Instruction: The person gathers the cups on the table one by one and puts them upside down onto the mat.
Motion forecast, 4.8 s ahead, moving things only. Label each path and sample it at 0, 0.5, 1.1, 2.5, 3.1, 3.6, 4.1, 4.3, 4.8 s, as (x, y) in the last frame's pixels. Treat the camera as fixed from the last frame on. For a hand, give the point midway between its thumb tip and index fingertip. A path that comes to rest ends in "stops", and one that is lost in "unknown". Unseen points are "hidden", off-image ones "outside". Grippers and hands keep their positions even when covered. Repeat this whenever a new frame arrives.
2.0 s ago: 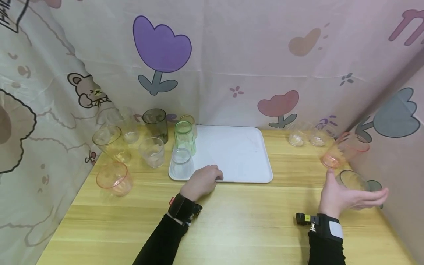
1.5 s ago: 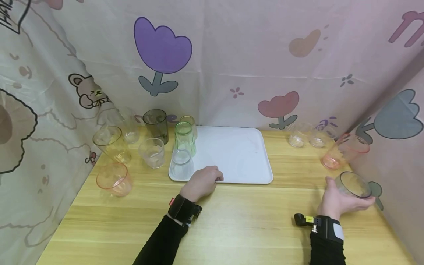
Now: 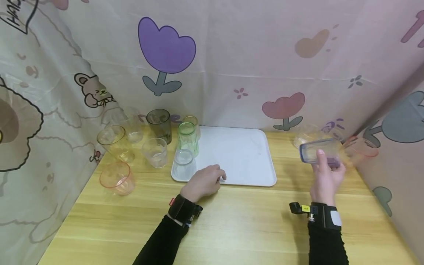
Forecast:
blue translucent cup: (321, 152) (274, 143) (234, 149) (233, 134) (232, 125) (223, 129) (219, 136) stops
left hand: (225, 184) (229, 163) (232, 159) (230, 136) (236, 120) (229, 123) (222, 124) (221, 126) (218, 123)
right hand: (331, 153) (285, 142) (245, 149) (274, 150) (279, 165) (278, 168) stops

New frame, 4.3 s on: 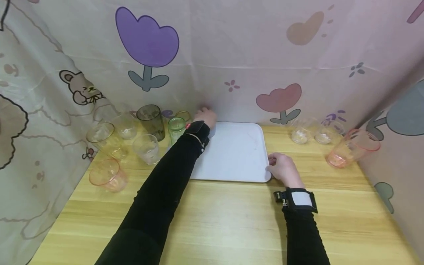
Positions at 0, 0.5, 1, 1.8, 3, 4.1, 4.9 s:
blue translucent cup: (211, 132) (210, 132) (210, 133) (199, 125) stops
left hand: (214, 121) (211, 119) (214, 114) (230, 151) (226, 182) stops
right hand: (273, 165) (273, 165) (273, 165) (273, 165) (274, 154) (317, 128) (315, 128)

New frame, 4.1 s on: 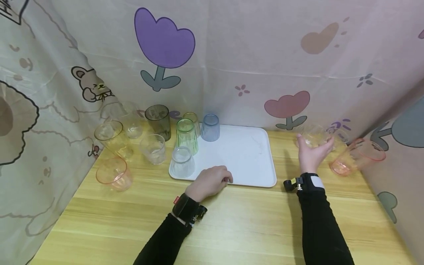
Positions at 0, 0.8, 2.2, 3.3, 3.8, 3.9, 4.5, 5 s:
clear glass cup: (310, 137) (309, 136) (301, 129) (242, 145) (236, 150) (236, 150) (234, 139) (221, 129)
left hand: (233, 185) (233, 186) (235, 184) (235, 155) (236, 158) (236, 158) (233, 142) (226, 127)
right hand: (324, 135) (321, 135) (315, 127) (255, 144) (246, 149) (245, 149) (255, 143) (272, 152)

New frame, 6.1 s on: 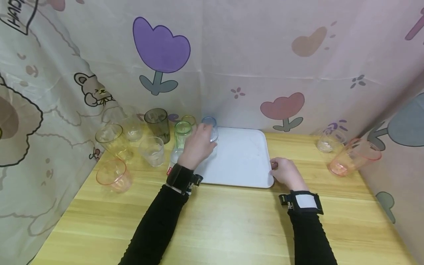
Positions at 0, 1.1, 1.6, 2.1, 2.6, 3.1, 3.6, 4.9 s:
tall pink translucent cup: (354, 158) (354, 158) (354, 158) (354, 158) (354, 158) (354, 158) (354, 158) (346, 153)
left hand: (217, 136) (215, 139) (215, 138) (229, 142) (243, 169) (246, 184) (242, 188) (241, 186)
right hand: (276, 169) (276, 169) (275, 167) (292, 139) (335, 131) (369, 139) (380, 152) (363, 154)

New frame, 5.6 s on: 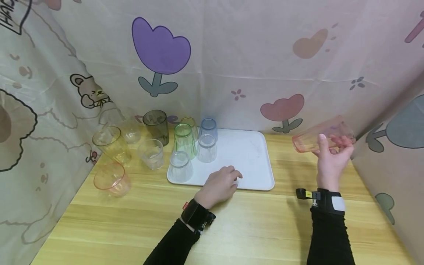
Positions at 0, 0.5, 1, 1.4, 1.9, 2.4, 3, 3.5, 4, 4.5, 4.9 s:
tall pink translucent cup: (323, 136) (293, 134) (257, 142) (243, 146) (242, 147) (236, 141) (216, 141) (209, 147) (209, 156) (208, 161) (207, 163)
left hand: (243, 183) (244, 162) (239, 156) (239, 157) (239, 156) (230, 151) (216, 143) (214, 145) (218, 150) (216, 154) (215, 155)
right hand: (338, 136) (312, 133) (275, 137) (260, 142) (259, 140) (270, 137) (275, 159) (276, 167) stops

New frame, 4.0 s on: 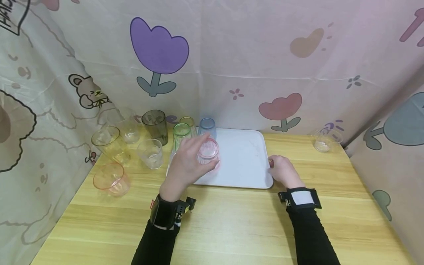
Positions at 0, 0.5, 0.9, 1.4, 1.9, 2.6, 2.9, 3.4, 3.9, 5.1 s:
left hand: (216, 149) (215, 153) (213, 154) (210, 154) (211, 153) (238, 156) (249, 173) (239, 186) stops
right hand: (274, 167) (274, 167) (274, 167) (274, 167) (273, 167) (283, 146) (299, 139) (331, 139) (343, 139) (341, 137)

